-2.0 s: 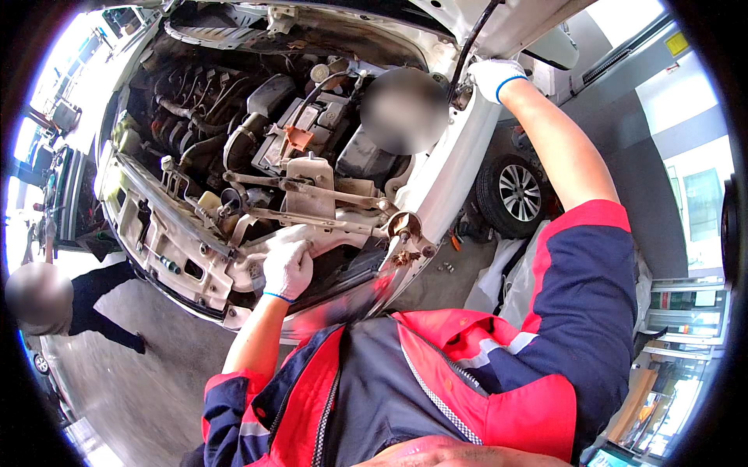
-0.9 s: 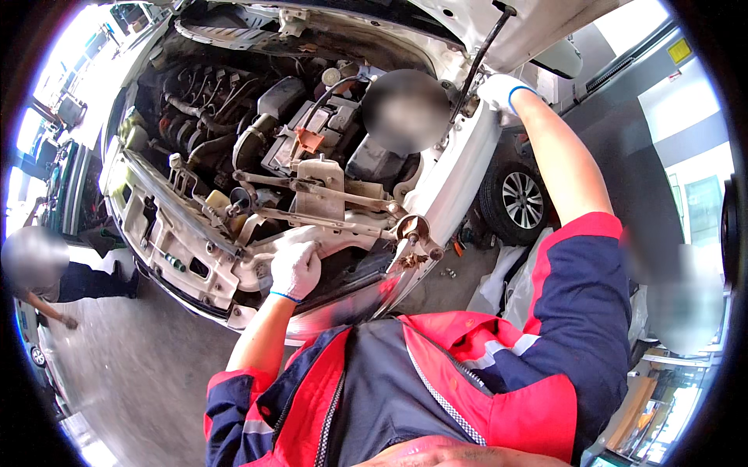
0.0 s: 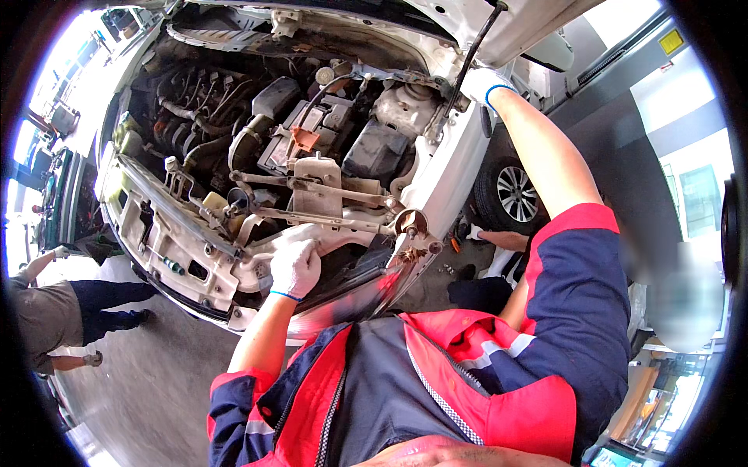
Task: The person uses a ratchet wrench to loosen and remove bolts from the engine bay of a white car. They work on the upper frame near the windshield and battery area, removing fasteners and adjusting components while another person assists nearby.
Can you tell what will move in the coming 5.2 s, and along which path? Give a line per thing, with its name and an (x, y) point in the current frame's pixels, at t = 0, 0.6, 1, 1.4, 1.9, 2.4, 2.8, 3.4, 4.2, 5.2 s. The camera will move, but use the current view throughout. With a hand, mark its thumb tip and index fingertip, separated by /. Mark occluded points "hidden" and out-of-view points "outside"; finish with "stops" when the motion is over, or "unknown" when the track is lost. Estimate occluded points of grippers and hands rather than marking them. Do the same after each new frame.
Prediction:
ratchet wrench with socket extension: (485, 119) (478, 75) (477, 73) (476, 71) (475, 68) (452, 78) (465, 76) (451, 74) (459, 64) (479, 75)
left hand: (313, 250)/(314, 248) (312, 252)/(314, 246) (313, 253)/(315, 247) (313, 251)/(314, 245) (381, 95)/(380, 93) (448, 94)/(430, 85) (455, 92)/(441, 84) (434, 84)/(423, 79) (439, 75)/(424, 72) (451, 90)/(436, 81)
right hand: (467, 88)/(470, 88) (492, 81)/(492, 80) (477, 80)/(479, 79) (478, 72)/(477, 71) (486, 73)/(484, 75) (469, 77)/(464, 74) (477, 76)/(478, 75) (463, 108)/(467, 105) (459, 94)/(459, 89) (485, 95)/(488, 97)

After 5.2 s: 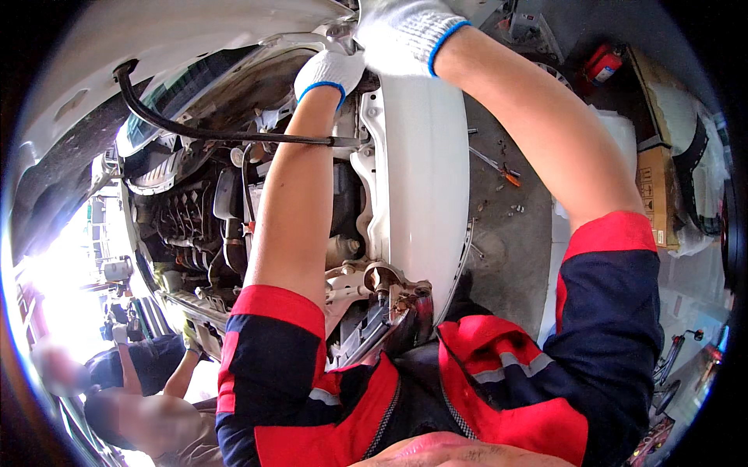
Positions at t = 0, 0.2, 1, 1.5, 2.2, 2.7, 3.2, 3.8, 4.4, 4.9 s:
ratchet wrench with socket extension: (344, 34) (291, 76) (310, 72) (311, 44) (323, 44) (319, 39) (430, 71) (410, 96) (421, 103) (439, 138)
left hand: (356, 58)/(338, 59) (309, 67)/(304, 70) (331, 62)/(324, 70) (329, 67)/(318, 64) (353, 54)/(338, 50) (330, 69)/(328, 61) (345, 88)/(341, 82) (345, 86)/(339, 86) (311, 87)/(311, 81) (261, 225)/(270, 216)
right hand: (373, 49)/(382, 45) (320, 118)/(330, 110) (329, 99)/(337, 89) (342, 69)/(350, 55) (334, 46)/(334, 32) (316, 45)/(324, 31) (452, 68)/(445, 75) (440, 89)/(426, 94) (454, 104)/(441, 106) (480, 141)/(465, 133)

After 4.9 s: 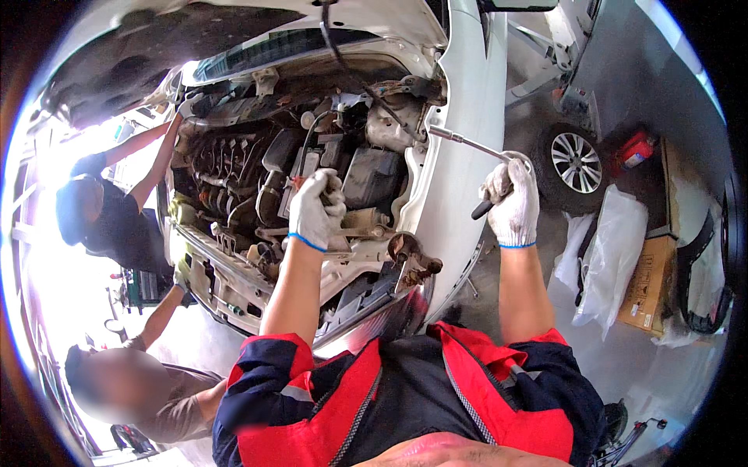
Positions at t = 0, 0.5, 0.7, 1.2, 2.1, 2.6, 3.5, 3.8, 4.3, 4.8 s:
ratchet wrench with socket extension: (486, 152) (337, 266) (304, 286) (217, 272) (261, 144) (286, 79) (292, 80) (309, 79) (293, 88) (291, 89)
left hand: (320, 174)/(331, 171) (334, 264)/(369, 281) (318, 280)/(343, 274) (234, 257)/(247, 258) (239, 216)/(247, 231) (254, 216)/(257, 228) (260, 214)/(265, 224) stops
right hand: (514, 162)/(505, 155) (361, 268)/(357, 263) (322, 300)/(325, 292) (242, 304)/(226, 280) (249, 129)/(255, 127) (280, 72)/(291, 62) (285, 80)/(293, 70) (301, 71)/(306, 71) (290, 56)/(284, 68) (284, 63)/(283, 71)

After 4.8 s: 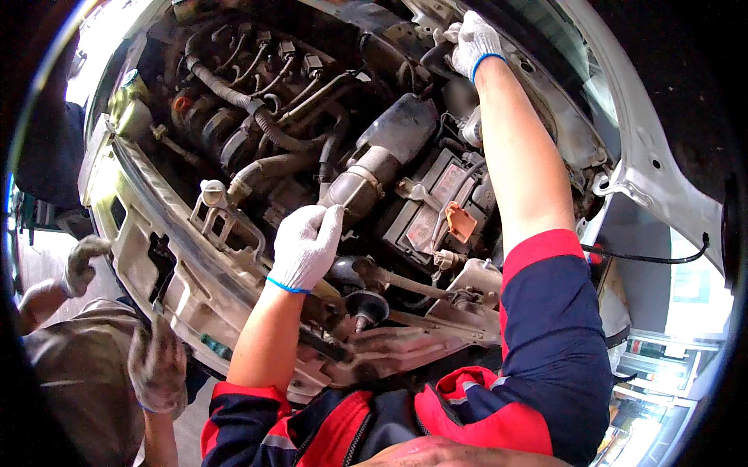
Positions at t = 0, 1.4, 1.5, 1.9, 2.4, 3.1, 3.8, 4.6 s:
ratchet wrench with socket extension: (442, 49) (470, 30) (457, 56) (462, 52) (464, 33) (461, 33) (454, 33) (448, 33)
right hand: (467, 19)/(459, 24) (469, 36)/(467, 36) (460, 45)/(457, 48) (461, 42)/(457, 47) (462, 34)/(462, 31) (461, 36)/(460, 36) (468, 31)/(470, 33) (471, 43)/(463, 35)

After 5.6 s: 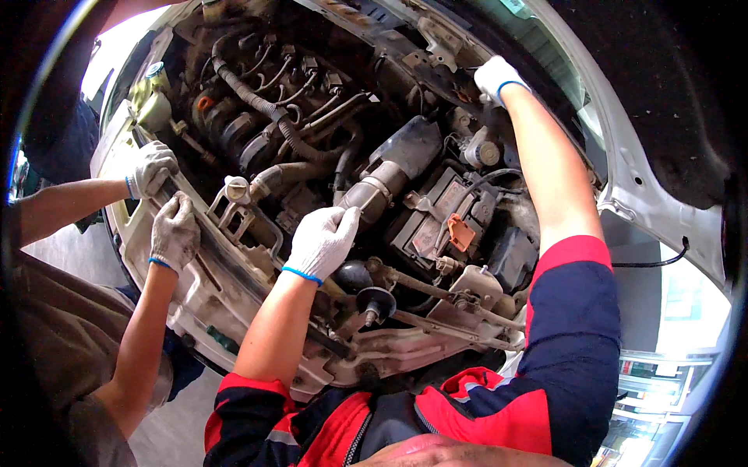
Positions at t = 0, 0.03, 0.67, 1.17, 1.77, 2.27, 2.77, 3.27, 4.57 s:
ratchet wrench with socket extension: (484, 100) (476, 103) (470, 63) (476, 98) (474, 100) (503, 38) (497, 30) (448, 51) (467, 48)
right hand: (479, 69)/(474, 70) (476, 71)/(468, 76) (477, 66)/(473, 61) (477, 73)/(472, 75) (466, 71)/(460, 66) (482, 56)/(482, 63) (467, 53)/(462, 49) (465, 58)/(459, 51) (473, 58)/(466, 55)

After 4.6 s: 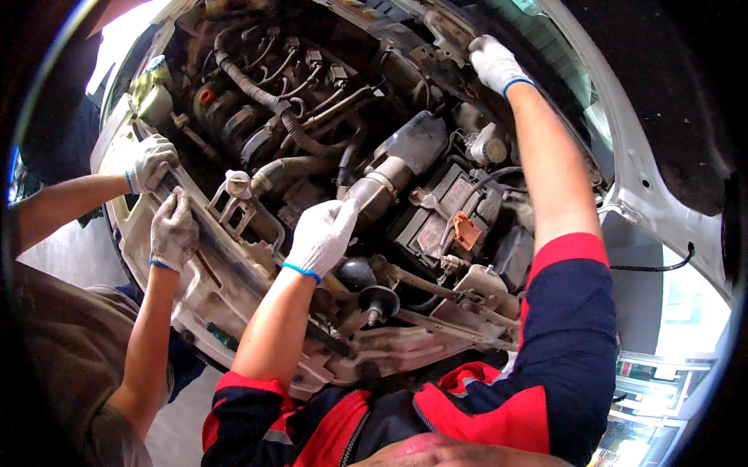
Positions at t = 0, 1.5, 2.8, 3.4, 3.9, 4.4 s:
ratchet wrench with socket extension: (475, 44) (476, 42) (459, 64) (489, 42) (477, 55) (472, 60)
left hand: (354, 205)/(347, 226) (359, 207)/(347, 226) (573, 438)/(525, 406) (557, 419)/(521, 398) (553, 434)/(529, 415) (340, 182)/(326, 198)
right hand: (481, 55)/(473, 52) (476, 55)/(470, 53) (481, 61)/(474, 58) (491, 50)/(492, 48) stops

